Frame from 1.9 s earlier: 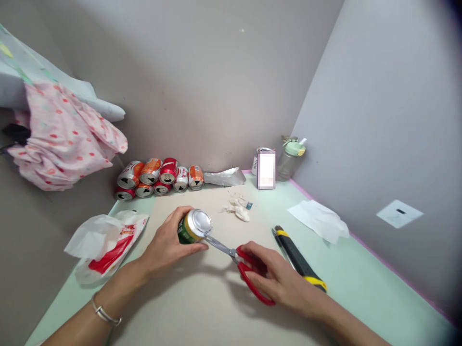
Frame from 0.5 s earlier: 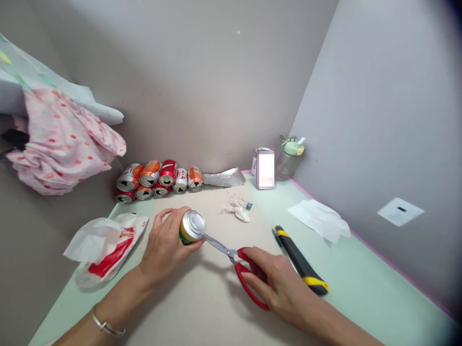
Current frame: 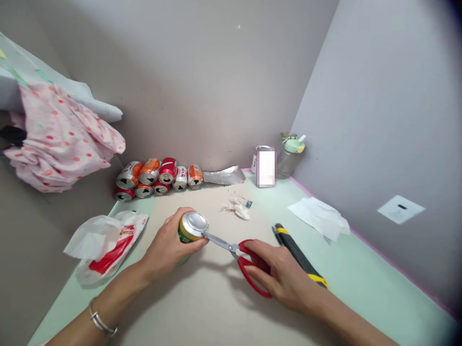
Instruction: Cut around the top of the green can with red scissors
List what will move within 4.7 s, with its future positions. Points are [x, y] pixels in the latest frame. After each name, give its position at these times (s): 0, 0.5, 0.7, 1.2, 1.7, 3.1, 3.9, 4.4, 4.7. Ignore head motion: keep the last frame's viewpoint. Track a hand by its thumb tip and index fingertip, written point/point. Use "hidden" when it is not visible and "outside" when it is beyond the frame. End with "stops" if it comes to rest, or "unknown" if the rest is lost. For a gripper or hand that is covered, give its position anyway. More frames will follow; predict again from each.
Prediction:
green drink can: [191, 233] [186, 253] [186, 256] [191, 233] [191, 228] [186, 245] [188, 236] [185, 248] [185, 252]
red-handled scissors: [240, 255] [239, 257] [240, 256] [241, 257] [241, 257] [245, 269] [243, 261] [244, 267] [244, 271]
left hand: [205, 236]/[198, 217] [205, 249]/[203, 236] [205, 250]/[203, 238] [204, 239]/[200, 219] [201, 235]/[194, 217] [203, 258]/[203, 230] [204, 244]/[198, 218] [200, 262]/[205, 230] [197, 270]/[207, 239]
right hand: [245, 264]/[242, 259] [246, 268]/[240, 258] [247, 269]/[241, 257] [247, 268]/[245, 266] [248, 271]/[249, 267] [247, 276]/[249, 282] [249, 268]/[251, 272] [252, 277]/[249, 273] [252, 284]/[245, 278]

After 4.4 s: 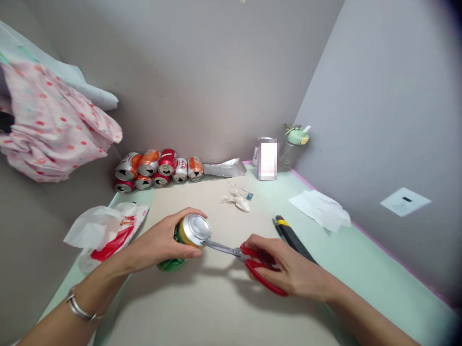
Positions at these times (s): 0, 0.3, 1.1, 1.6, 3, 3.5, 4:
green drink can: [186, 238] [186, 242] [187, 234] [188, 237] [191, 227] stops
red-handled scissors: [245, 257] [245, 261] [243, 253] [244, 256] [239, 253] [235, 257] [236, 262]
left hand: [201, 252]/[206, 221] [198, 260]/[208, 229] [205, 242]/[204, 219] [204, 249]/[207, 221] [203, 236]/[198, 205] [196, 236]/[198, 208] [199, 239]/[199, 212]
right hand: [253, 267]/[250, 263] [253, 273]/[246, 268] [251, 262]/[250, 261] [250, 266]/[250, 268] [246, 263]/[240, 258] [243, 269]/[239, 264] [242, 274]/[239, 266]

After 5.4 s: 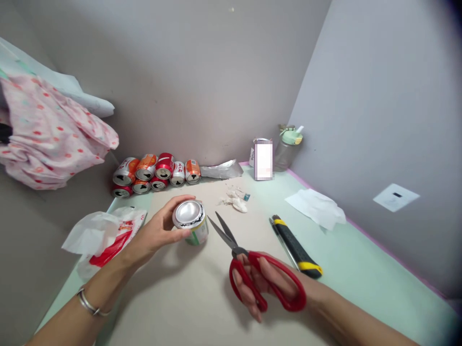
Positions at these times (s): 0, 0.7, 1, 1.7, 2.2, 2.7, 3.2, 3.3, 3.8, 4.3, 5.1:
green drink can: [191, 221] [201, 229] [207, 230] [200, 229] [189, 219] [190, 220] [190, 232] [186, 238] [180, 268] [179, 269] [179, 259]
red-handled scissors: [247, 263] [247, 263] [247, 265] [251, 262] [239, 263] [237, 263] [241, 257] [238, 259] [240, 269] [242, 274] [243, 268]
left hand: [194, 229]/[195, 200] [203, 246]/[205, 209] [212, 246]/[207, 211] [212, 246]/[202, 209] [202, 230]/[193, 208] [202, 232]/[195, 208] [202, 238]/[201, 212] [202, 246]/[202, 216] [191, 270]/[206, 231] [194, 271]/[209, 238] [200, 261]/[207, 229]
right hand: [259, 256]/[242, 289] [253, 242]/[250, 293] [254, 254]/[246, 295] [259, 246]/[246, 286] [231, 287]/[245, 278] [233, 285]/[248, 276] [233, 275]/[246, 269] [234, 276]/[246, 266] [234, 298]/[235, 272] [231, 304]/[236, 282] [232, 292]/[247, 278]

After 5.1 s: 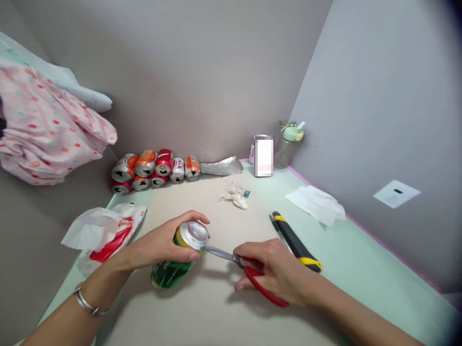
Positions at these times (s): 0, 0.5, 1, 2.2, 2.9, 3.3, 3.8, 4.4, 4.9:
green drink can: [180, 255] [184, 243] [186, 240] [183, 264] [181, 261] [183, 251] [181, 263] [195, 227] [189, 242]
red-handled scissors: [244, 263] [245, 253] [245, 256] [246, 272] [248, 269] [249, 257] [250, 265] [247, 253] [247, 249]
left hand: [201, 257]/[207, 225] [207, 239]/[202, 212] [205, 245]/[204, 211] [197, 285]/[217, 225] [203, 265]/[213, 220] [208, 249]/[208, 211] [201, 266]/[212, 219] [207, 236]/[199, 199] [209, 235]/[202, 201]
right hand: [232, 286]/[248, 273] [233, 270]/[243, 260] [232, 275]/[246, 265] [237, 313]/[256, 285] [235, 293]/[258, 280] [237, 283]/[250, 267] [240, 299]/[261, 276] [239, 265]/[249, 258] [234, 265]/[244, 253]

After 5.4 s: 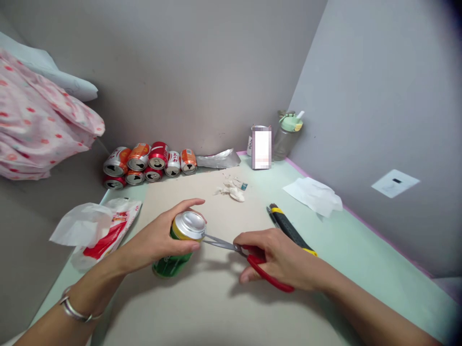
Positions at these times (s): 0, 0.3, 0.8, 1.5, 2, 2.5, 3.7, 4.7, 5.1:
green drink can: [180, 242] [183, 240] [179, 256] [183, 237] [181, 253] [183, 237] [180, 242] [175, 254] [177, 251]
red-handled scissors: [245, 253] [245, 251] [244, 253] [243, 248] [245, 259] [244, 243] [243, 249] [241, 250] [243, 254]
left hand: [204, 242]/[204, 202] [205, 241]/[204, 199] [199, 251]/[209, 207] [201, 242]/[202, 200] [199, 257]/[209, 210] [205, 229]/[195, 192] [200, 244]/[205, 200] [198, 245]/[203, 207] [199, 247]/[203, 205]
right hand: [233, 282]/[246, 262] [233, 277]/[247, 262] [232, 279]/[238, 256] [232, 268]/[240, 252] [234, 286]/[254, 271] [230, 257]/[241, 246] [232, 273]/[238, 251] [230, 272]/[237, 253] [231, 279]/[245, 264]

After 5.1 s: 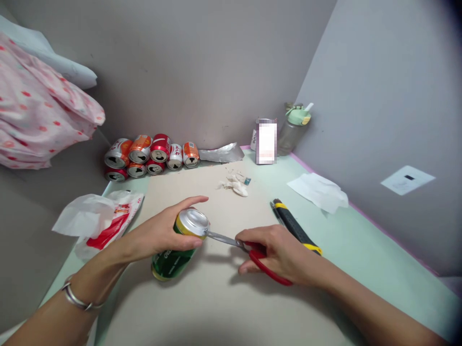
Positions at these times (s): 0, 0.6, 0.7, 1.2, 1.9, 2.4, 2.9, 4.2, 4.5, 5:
green drink can: [180, 244] [184, 242] [185, 241] [185, 242] [189, 241] [187, 243] [188, 242] [184, 256] [183, 249] [183, 246]
red-handled scissors: [248, 248] [246, 242] [245, 242] [247, 243] [248, 245] [247, 243] [256, 250] [257, 263] [252, 253] [249, 250]
left hand: [203, 241]/[207, 199] [209, 232]/[207, 198] [209, 230]/[205, 196] [209, 230]/[206, 196] [215, 227]/[204, 193] [213, 228]/[206, 195] [216, 229]/[205, 194] [204, 264]/[216, 210] [206, 244]/[210, 202] [207, 241]/[208, 201]
right hand: [235, 272]/[249, 258] [233, 255]/[244, 242] [233, 255]/[243, 243] [234, 266]/[246, 250] [233, 254]/[247, 251] [234, 256]/[244, 245] [239, 267]/[254, 267] [254, 296]/[252, 286] [239, 281]/[246, 268] [235, 277]/[248, 263]

